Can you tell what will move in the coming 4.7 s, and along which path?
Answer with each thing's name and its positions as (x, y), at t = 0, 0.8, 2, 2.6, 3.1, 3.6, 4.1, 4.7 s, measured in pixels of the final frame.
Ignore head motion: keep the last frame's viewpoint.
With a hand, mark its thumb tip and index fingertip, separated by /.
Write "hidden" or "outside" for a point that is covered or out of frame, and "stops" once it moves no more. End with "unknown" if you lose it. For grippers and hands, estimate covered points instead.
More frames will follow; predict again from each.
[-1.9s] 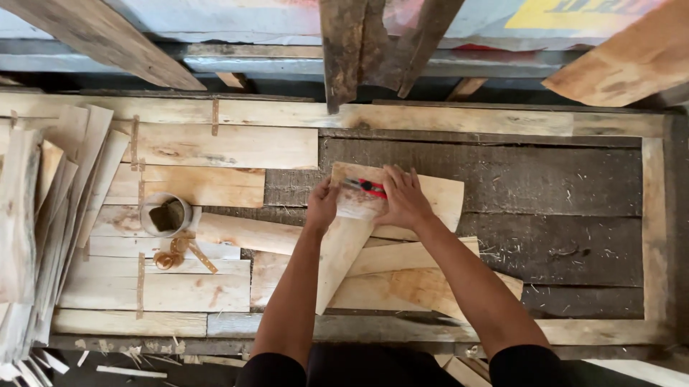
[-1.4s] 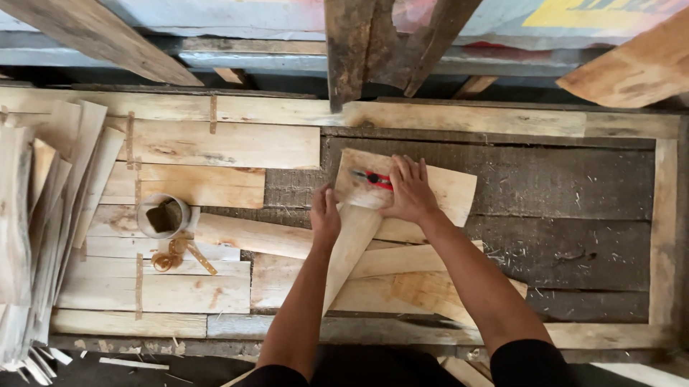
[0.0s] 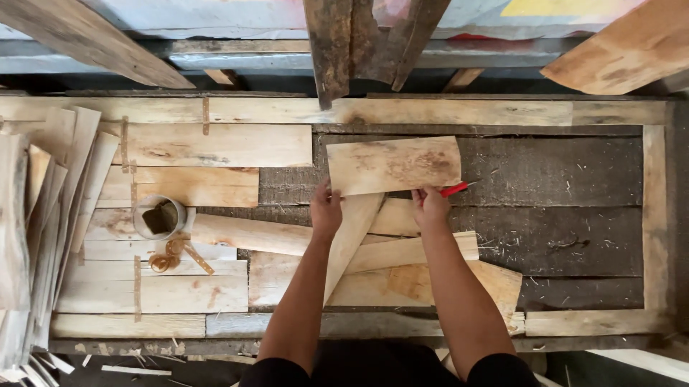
red utility knife: (454, 189) (442, 184) (435, 178) (433, 175) (432, 176) (433, 178) (434, 200) (382, 234)
wide veneer sheet with dark speckled patch: (394, 164) (384, 164) (377, 159) (377, 159) (376, 161) (377, 159) (377, 169) (377, 169)
pale veneer strip: (350, 236) (350, 236) (350, 236) (350, 236) (350, 236) (350, 236) (346, 246) (341, 262)
left hand: (337, 189)/(331, 175) (327, 189)/(314, 178) (346, 196)/(337, 172) (355, 195)/(346, 170) (354, 196)/(344, 170) (352, 199)/(345, 175) (335, 242)/(327, 226) (335, 270)/(314, 247)
right hand: (426, 183)/(433, 179) (421, 187)/(430, 188) (428, 186)/(442, 175) (425, 187)/(438, 174) (424, 191)/(440, 175) (427, 190)/(432, 179) (429, 210)/(433, 200) (378, 246)/(387, 246)

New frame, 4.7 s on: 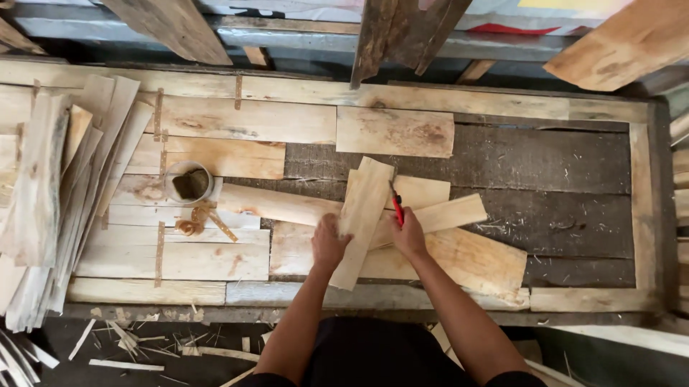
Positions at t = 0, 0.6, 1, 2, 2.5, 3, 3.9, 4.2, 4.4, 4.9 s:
red utility knife: (396, 203) (389, 214) (398, 203) (422, 202) (427, 212) (480, 196) (500, 199) (453, 190) (432, 183) (476, 192)
pale veneer strip: (362, 221) (352, 229) (311, 209) (345, 212) (354, 212) (388, 210) (502, 227) (522, 223) stops
narrow pale veneer strip: (422, 220) (422, 220) (440, 232) (373, 243) (367, 249) (385, 250) (487, 234) (500, 222) stops
wide orange-tinted veneer sheet: (476, 261) (476, 261) (476, 261) (476, 261) (477, 263) (475, 246) (521, 246) stops
long curled veneer strip with knots: (312, 211) (312, 211) (312, 211) (312, 211) (312, 211) (312, 211) (312, 211) (312, 211) (330, 194) (364, 204)
left hand: (352, 236)/(332, 215) (335, 233)/(336, 229) (305, 227)/(308, 228) (352, 237)/(351, 236) (346, 238)/(348, 233) (362, 237)/(362, 230) (404, 231)/(396, 220) (378, 226)/(371, 219) (373, 226)/(367, 221) (340, 212)/(339, 215)
right hand: (393, 214)/(400, 215) (394, 224)/(398, 214) (409, 217)/(408, 210) (424, 215)/(431, 210) (431, 234)/(440, 216) (473, 203)/(478, 197) (476, 212)/(490, 208) (439, 199)/(447, 197) (417, 194)/(426, 187) (457, 199)/(459, 199)

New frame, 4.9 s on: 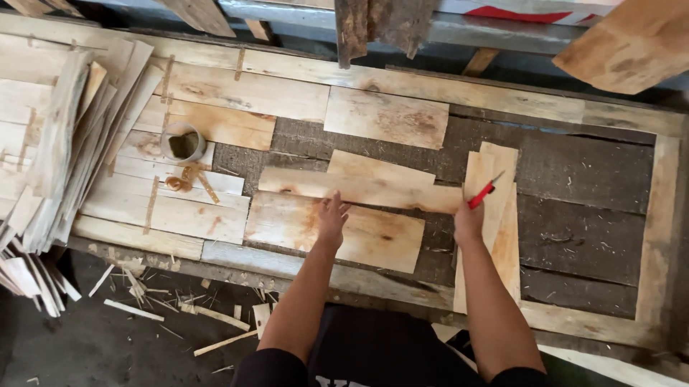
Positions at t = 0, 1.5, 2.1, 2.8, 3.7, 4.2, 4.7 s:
red utility knife: (483, 193) (450, 196) (372, 178) (323, 171) (311, 158) (300, 148) (297, 144)
long curled veneer strip with knots: (363, 189) (488, 233) stops
left hand: (336, 193)/(337, 197) (371, 214)/(370, 210) (300, 189)/(298, 181) (288, 164)/(291, 142) (288, 159)/(289, 136) (286, 162)/(288, 138) (294, 160)/(294, 138)
right hand: (462, 199)/(465, 199) (439, 204)/(452, 201) (366, 184)/(374, 188) (315, 179)/(328, 179) (307, 174)/(320, 149) (296, 167)/(308, 139) (291, 160)/(306, 133)

